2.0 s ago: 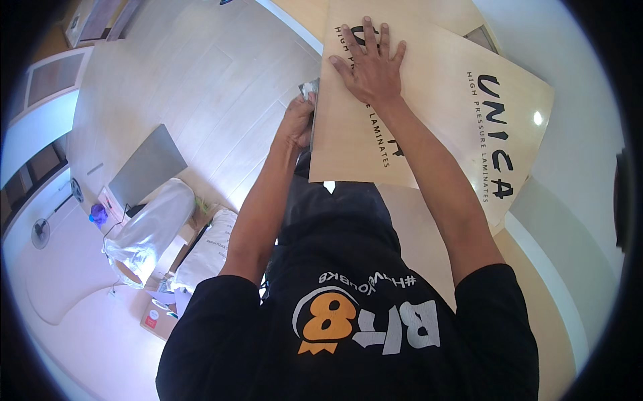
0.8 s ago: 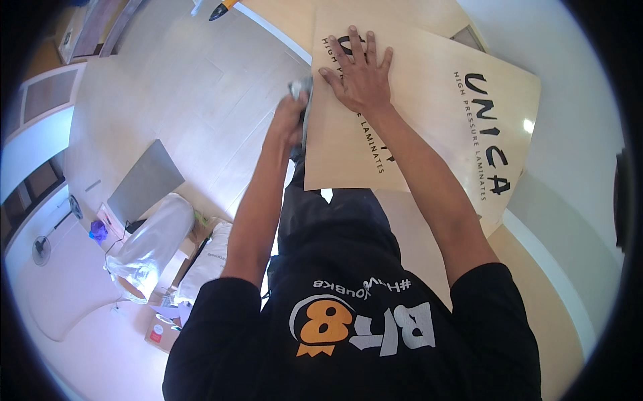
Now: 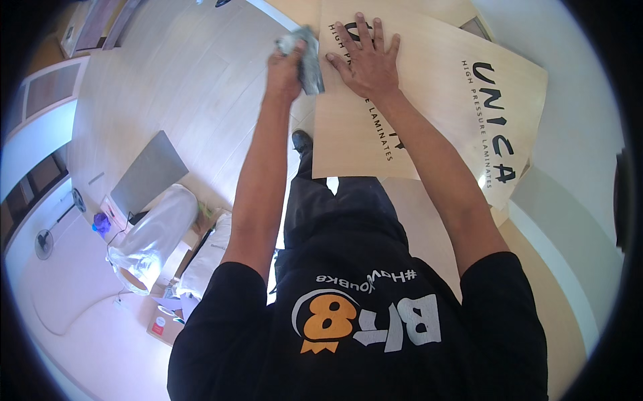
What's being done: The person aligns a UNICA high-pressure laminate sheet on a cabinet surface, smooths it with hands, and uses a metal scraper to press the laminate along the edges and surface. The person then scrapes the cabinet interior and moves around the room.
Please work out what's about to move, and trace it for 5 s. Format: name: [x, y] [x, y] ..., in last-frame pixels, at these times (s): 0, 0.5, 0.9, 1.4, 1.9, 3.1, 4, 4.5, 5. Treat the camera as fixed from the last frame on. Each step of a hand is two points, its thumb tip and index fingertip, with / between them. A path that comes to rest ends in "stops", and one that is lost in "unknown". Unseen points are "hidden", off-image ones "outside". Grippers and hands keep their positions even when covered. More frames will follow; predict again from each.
UNICA wood-grain laminate sheet: [424, 97] [423, 96] [424, 95] [422, 94] [422, 92] [425, 83] [420, 88] stops
gray sandpaper pad: [306, 58] [316, 84] [315, 59] [307, 68] [306, 77] [304, 82] [299, 108] [295, 107] [259, 141]
left hand: [298, 46]/[297, 42] [324, 99]/[312, 78] [319, 77]/[308, 61] [311, 84]/[304, 76] [310, 91]/[301, 82] [308, 91]/[303, 75] [304, 112]/[298, 92] [301, 108]/[296, 93] [246, 136]/[251, 129]

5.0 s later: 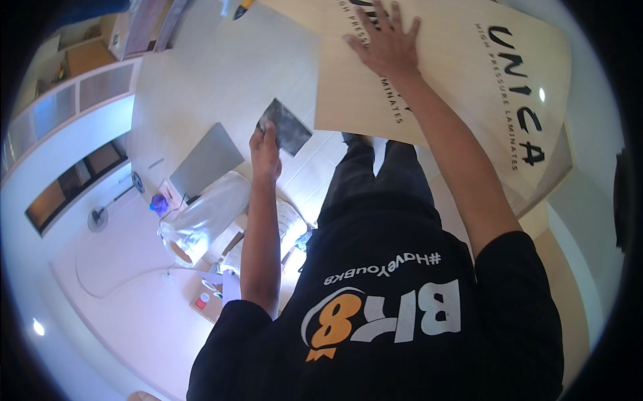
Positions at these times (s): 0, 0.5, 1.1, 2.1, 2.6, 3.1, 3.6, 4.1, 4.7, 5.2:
gray sandpaper pad: [285, 126] [298, 112] [297, 112] [316, 96] [312, 99] [315, 73] [313, 57] [313, 74] [313, 96] [312, 114]
left hand: [273, 122]/[279, 116] [291, 111]/[299, 98] [288, 121]/[304, 105] [319, 96]/[317, 86] [317, 100]/[317, 97] [319, 79]/[323, 86] [316, 66]/[321, 71] [315, 83]/[318, 85] [317, 102]/[316, 100] [320, 114]/[313, 107]

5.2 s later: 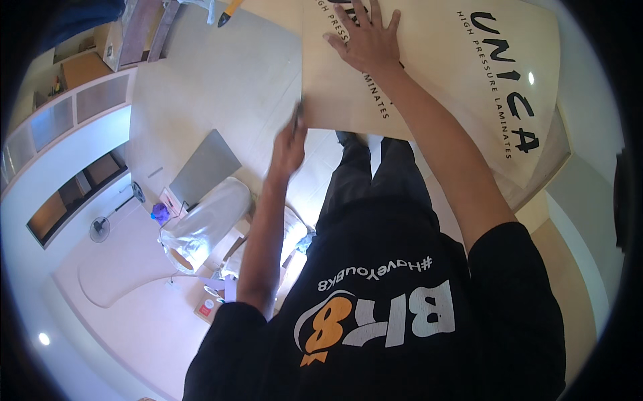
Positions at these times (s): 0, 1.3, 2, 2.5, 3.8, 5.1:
UNICA wood-grain laminate sheet: [423, 58] [420, 66] [422, 67] [422, 75] [423, 77] [424, 70]
gray sandpaper pad: [296, 116] [299, 111] [299, 104] [306, 121] [303, 110] [303, 144]
left hand: [303, 116]/[297, 109] [303, 118]/[302, 103] [305, 99]/[303, 94] [312, 126]/[313, 120] [310, 105]/[307, 98] [307, 143]/[305, 131]
right hand: [330, 34]/[341, 4] [328, 55]/[333, 27] [318, 44]/[319, 14] [317, 60]/[317, 30] [316, 64]/[315, 34] [316, 36]/[320, 8]

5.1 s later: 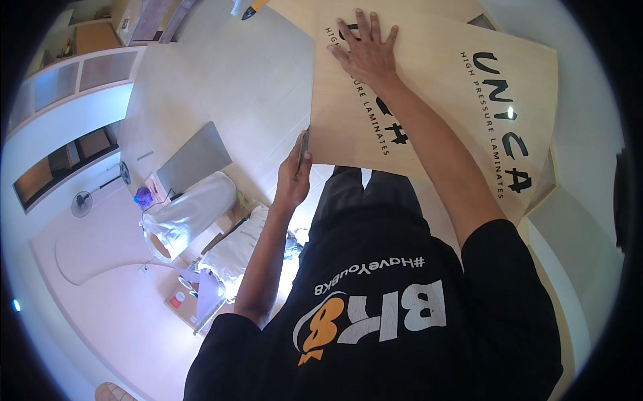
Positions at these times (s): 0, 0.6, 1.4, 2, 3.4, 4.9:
UNICA wood-grain laminate sheet: [430, 95] [428, 86] [428, 87] [426, 89] [428, 84] [429, 80]
gray sandpaper pad: [303, 148] [297, 109] [305, 107] [302, 108] [304, 109] [300, 128]
left hand: [308, 148]/[307, 136] [299, 124]/[302, 115] [307, 127]/[306, 99] [304, 126]/[305, 102] [305, 121]/[306, 102] [307, 128]/[305, 115]
right hand: [334, 46]/[343, 20] [347, 53]/[353, 29] stops

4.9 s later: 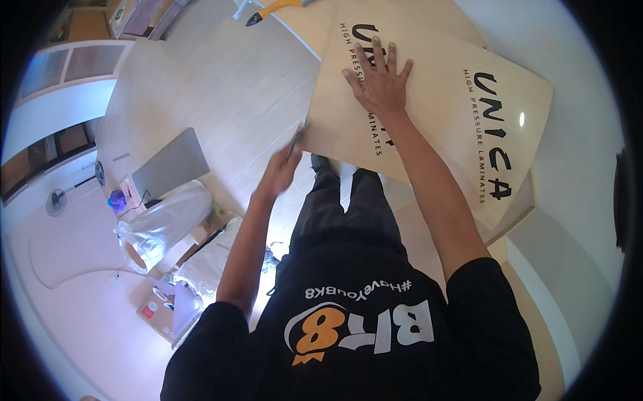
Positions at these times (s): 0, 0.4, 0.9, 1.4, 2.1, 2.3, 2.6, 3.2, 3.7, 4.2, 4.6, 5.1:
UNICA wood-grain laminate sheet: [425, 102] [425, 104] [426, 103] [427, 103] [425, 104] [424, 105] [425, 102] [425, 101] [426, 104] [439, 101] [432, 96] [435, 125]
gray sandpaper pad: [295, 140] [310, 80] [314, 77] [313, 81] [302, 139] [316, 75] [306, 121] [315, 76] [241, 175] [305, 14] [324, 4] [289, 3]
left hand: [304, 141]/[300, 128] [312, 92]/[311, 104] [313, 89]/[310, 104] [313, 95]/[308, 108] [303, 136]/[303, 148] [311, 91]/[307, 102] [309, 120]/[303, 123] [313, 83]/[311, 93] [232, 174]/[241, 173] [285, 11]/[300, 18] [316, 15]/[310, 29] [361, 52]/[368, 42]

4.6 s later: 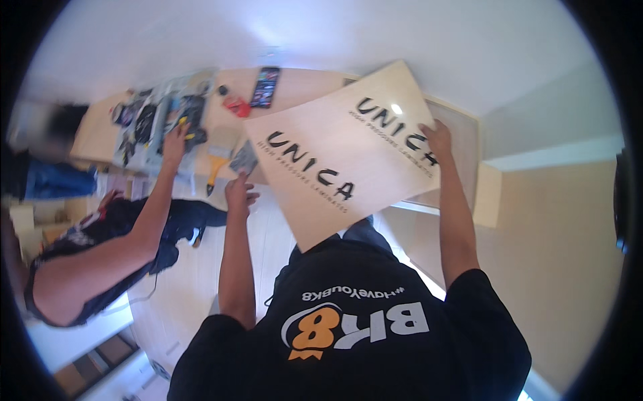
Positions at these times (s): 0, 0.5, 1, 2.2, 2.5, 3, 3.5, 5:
UNICA wood-grain laminate sheet: [347, 152] [362, 167] [358, 167] [361, 165] [360, 164] [360, 166] [369, 165] [372, 156]
gray sandpaper pad: [244, 158] [229, 170] stops
left hand: [246, 168]/[249, 177] [286, 170]/[285, 160] [284, 162]/[276, 148] [293, 173]/[285, 162] [301, 179]/[292, 166] [312, 194]/[302, 175] [315, 154]/[306, 138] [331, 175]/[324, 153]
right hand: [420, 126]/[428, 123] [428, 160]/[432, 159] [422, 171]/[431, 161] [415, 149]/[425, 140] [414, 149]/[424, 138] [411, 156]/[423, 143] [405, 188]/[419, 177] [423, 140]/[431, 127]

